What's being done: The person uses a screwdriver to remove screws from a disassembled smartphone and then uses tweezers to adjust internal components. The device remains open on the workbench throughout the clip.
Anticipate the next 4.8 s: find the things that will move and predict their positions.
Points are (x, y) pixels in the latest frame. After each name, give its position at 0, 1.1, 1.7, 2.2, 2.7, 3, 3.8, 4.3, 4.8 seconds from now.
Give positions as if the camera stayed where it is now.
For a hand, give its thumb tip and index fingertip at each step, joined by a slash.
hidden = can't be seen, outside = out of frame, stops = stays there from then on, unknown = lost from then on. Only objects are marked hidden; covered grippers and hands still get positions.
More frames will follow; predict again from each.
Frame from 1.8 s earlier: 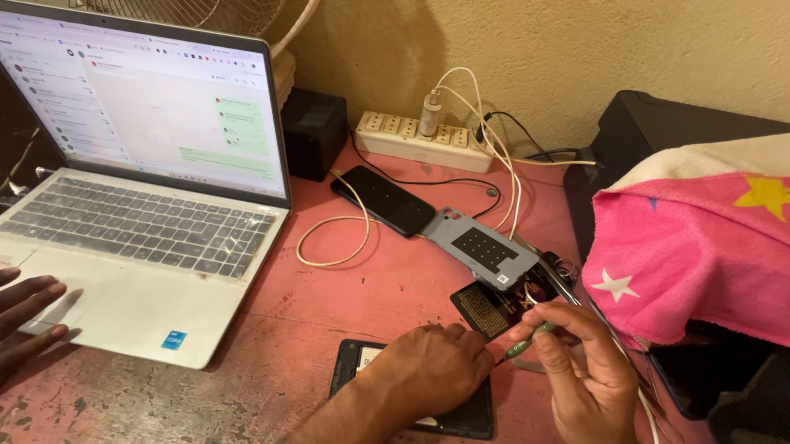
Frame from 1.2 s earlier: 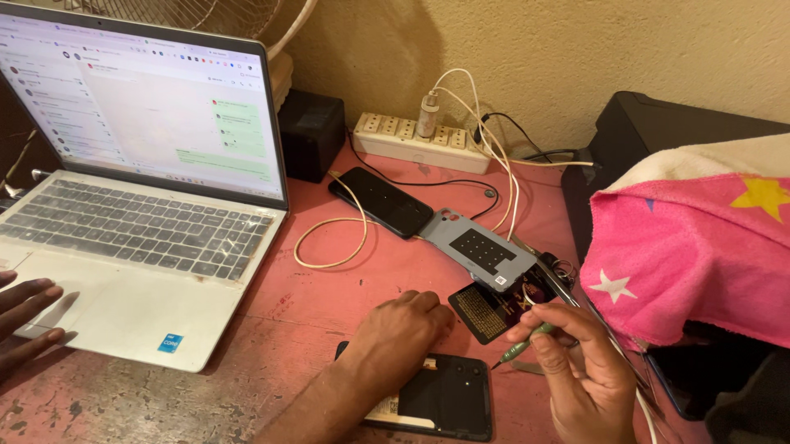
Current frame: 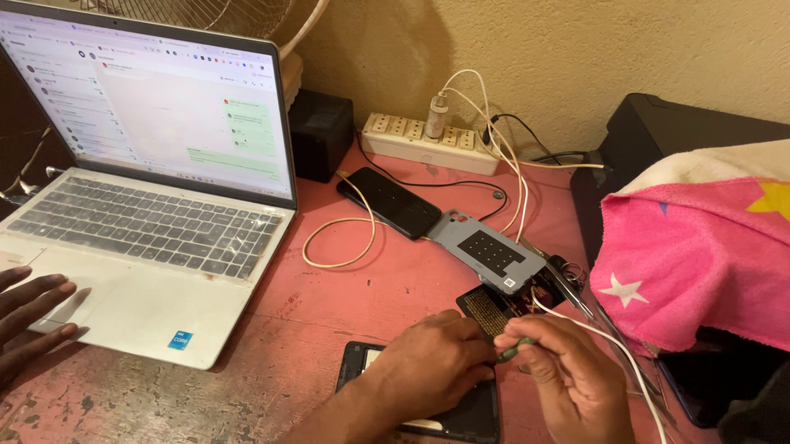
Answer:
left hand: (487, 380)/(491, 359) (500, 373)/(496, 293) (507, 364)/(499, 282) (508, 371)/(502, 317) (496, 375)/(527, 303) (503, 378)/(505, 317) (466, 337)/(465, 326) (498, 376)/(487, 361) (490, 376)/(481, 362)
right hand: (525, 349)/(516, 323) (504, 360)/(496, 329) (509, 352)/(505, 328) (488, 365)/(492, 333) (505, 366)/(504, 347) (493, 371)/(492, 353) (528, 355)/(513, 323) (534, 358)/(522, 336) (534, 355)/(526, 329)

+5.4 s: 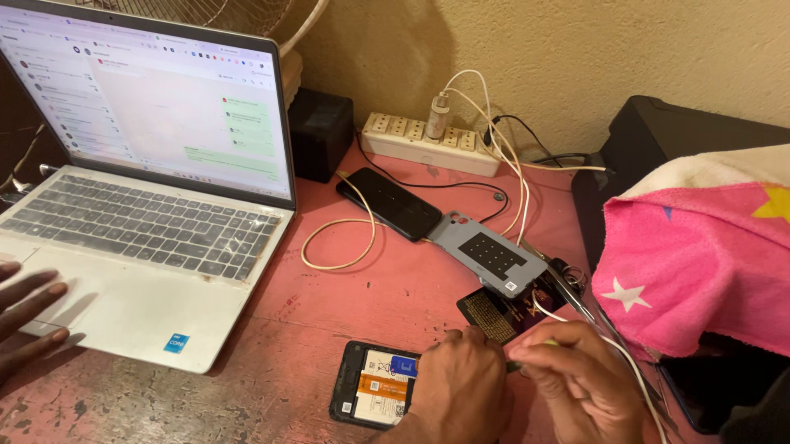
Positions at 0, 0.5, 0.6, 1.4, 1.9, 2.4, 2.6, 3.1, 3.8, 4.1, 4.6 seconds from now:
green precision screwdriver: (518, 363) (544, 344) (544, 343) (518, 351) (513, 354) (512, 357) (509, 351) (510, 334) (496, 341) (496, 346) (507, 356)
left hand: (494, 387)/(482, 369) (492, 377)/(485, 369) (488, 386)/(485, 372) (449, 324)/(453, 321) (442, 330)/(454, 322) (472, 371)/(492, 351) (483, 371)/(490, 356) (500, 357)/(516, 295) (502, 356)/(483, 328) (497, 368)/(509, 289) (500, 373)/(497, 309)
right hand: (525, 369)/(523, 356) (572, 341)/(574, 320) (571, 340)/(570, 319) (535, 345)/(539, 322) (527, 348)/(527, 322) (493, 351)/(520, 327) (491, 343)/(515, 319) (495, 338)/(501, 305) (486, 349)/(490, 318) (498, 351)/(495, 317) (491, 357)/(497, 322)

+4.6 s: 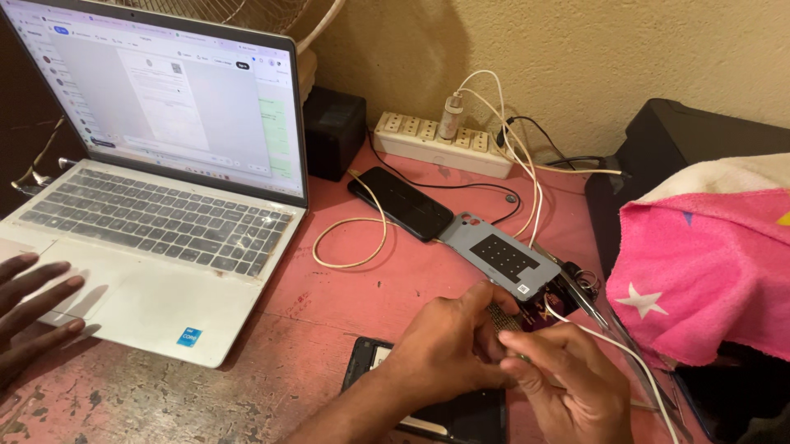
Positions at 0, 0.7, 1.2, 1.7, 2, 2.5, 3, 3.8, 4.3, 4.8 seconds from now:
green precision screwdriver: (518, 359) (511, 362) (506, 364) (509, 364) (509, 363) (508, 362) (543, 339) (535, 345) stops
left hand: (511, 376)/(508, 312) (504, 380)/(503, 311) (484, 379)/(495, 338) (469, 370)/(489, 363) (473, 379)/(484, 364) (464, 353)/(474, 339) (484, 364)/(478, 363) (487, 364)/(491, 350) (490, 365)/(479, 349) (472, 340)/(464, 335)
right hand: (502, 360)/(508, 325) (498, 377)/(493, 347) (501, 371)/(504, 339) (505, 377)/(507, 340) (487, 377)/(489, 356) (520, 361)/(518, 334) (555, 342)/(556, 309) (542, 347)/(542, 317) (541, 349)/(547, 316) (545, 347)/(551, 313)

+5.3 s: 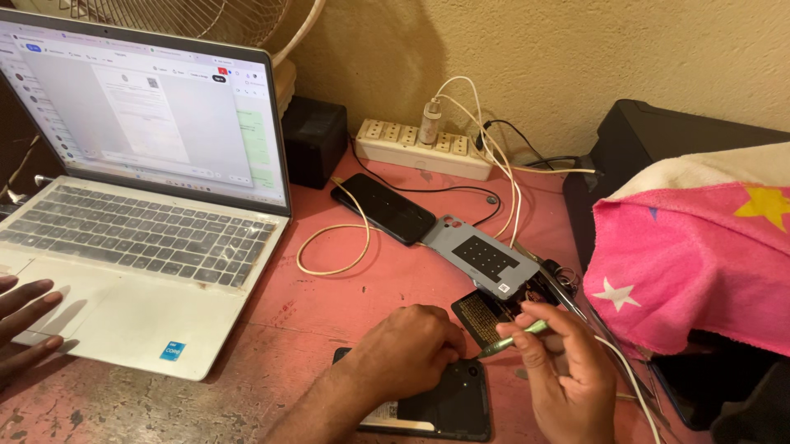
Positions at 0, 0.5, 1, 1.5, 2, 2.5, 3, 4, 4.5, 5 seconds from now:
green precision screwdriver: (511, 340) (530, 327) (527, 331) (527, 331) (523, 335) (522, 337) (519, 336) (536, 325) (546, 319) (545, 319)
left hand: (452, 359)/(459, 354) (452, 359)/(452, 356) (455, 371)/(453, 366) (460, 365)/(457, 365) (465, 359)/(462, 346) (447, 332)/(440, 326) (449, 383)/(457, 354) (461, 369)/(458, 369) (461, 363)/(460, 360) (457, 353)/(450, 341)
right hand: (520, 333)/(526, 307) (537, 324)/(549, 297) (531, 327)/(541, 298) (530, 330)/(541, 301) (531, 328)/(541, 302) (533, 332)/(542, 303) (527, 325)/(533, 295) (535, 316)/(559, 291) (544, 313)/(571, 287) (543, 314)/(570, 286)

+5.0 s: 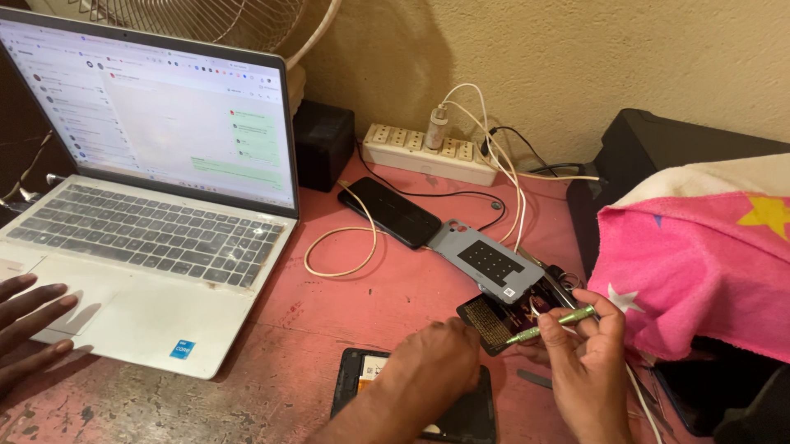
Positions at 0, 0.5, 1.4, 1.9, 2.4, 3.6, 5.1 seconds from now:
green precision screwdriver: (549, 326) (544, 329) (491, 351) (500, 342) (508, 341) (512, 358) (499, 377)
opened smartphone with exposed battery: (413, 396) (413, 396) (424, 418) (434, 422) (442, 426) (413, 428) (413, 429)
left hand: (461, 358)/(454, 345) (426, 315)/(424, 305) (401, 401)/(372, 385) (416, 416)/(447, 370) outside/(458, 391) (417, 429)/(397, 388) (498, 415)/(501, 361)
right hand: (548, 320)/(574, 293) (543, 324)/(567, 293) outside/(463, 354) (492, 380)/(482, 350) (495, 382)/(484, 352) (494, 370)/(530, 315) (501, 376)/(497, 341)

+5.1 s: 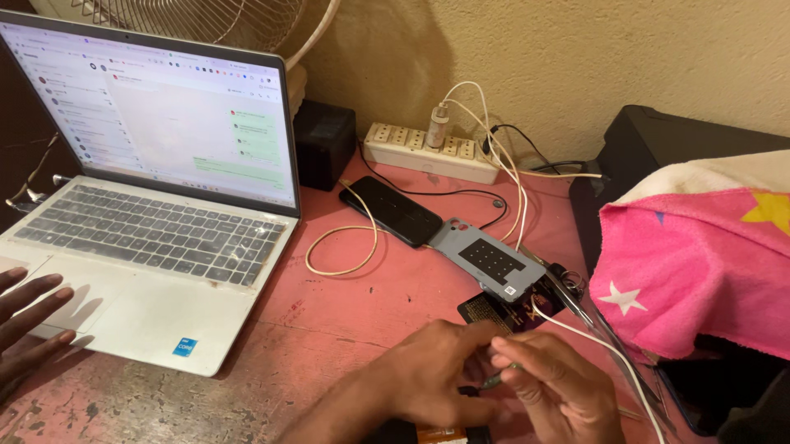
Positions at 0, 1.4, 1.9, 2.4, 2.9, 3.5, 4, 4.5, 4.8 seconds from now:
green precision screwdriver: (500, 375) (501, 374) (504, 370) (500, 375) (516, 362) (534, 347) (516, 362) (503, 366) (496, 373)
left hand: (499, 412)/(502, 358) (461, 395)/(466, 386) (487, 402)/(488, 377) (470, 409)/(466, 377) (452, 391)/(466, 387) (478, 390)/(478, 380) (448, 339)/(443, 317) (439, 402)/(451, 386) (441, 403)/(455, 388)
right hand: (503, 374)/(497, 339) (522, 387)/(505, 357) (520, 378)/(507, 349) (510, 381)/(497, 355) (529, 363)/(533, 322) (548, 348)/(551, 310) (524, 358)/(528, 317) (506, 368)/(513, 327) (497, 368)/(508, 333)

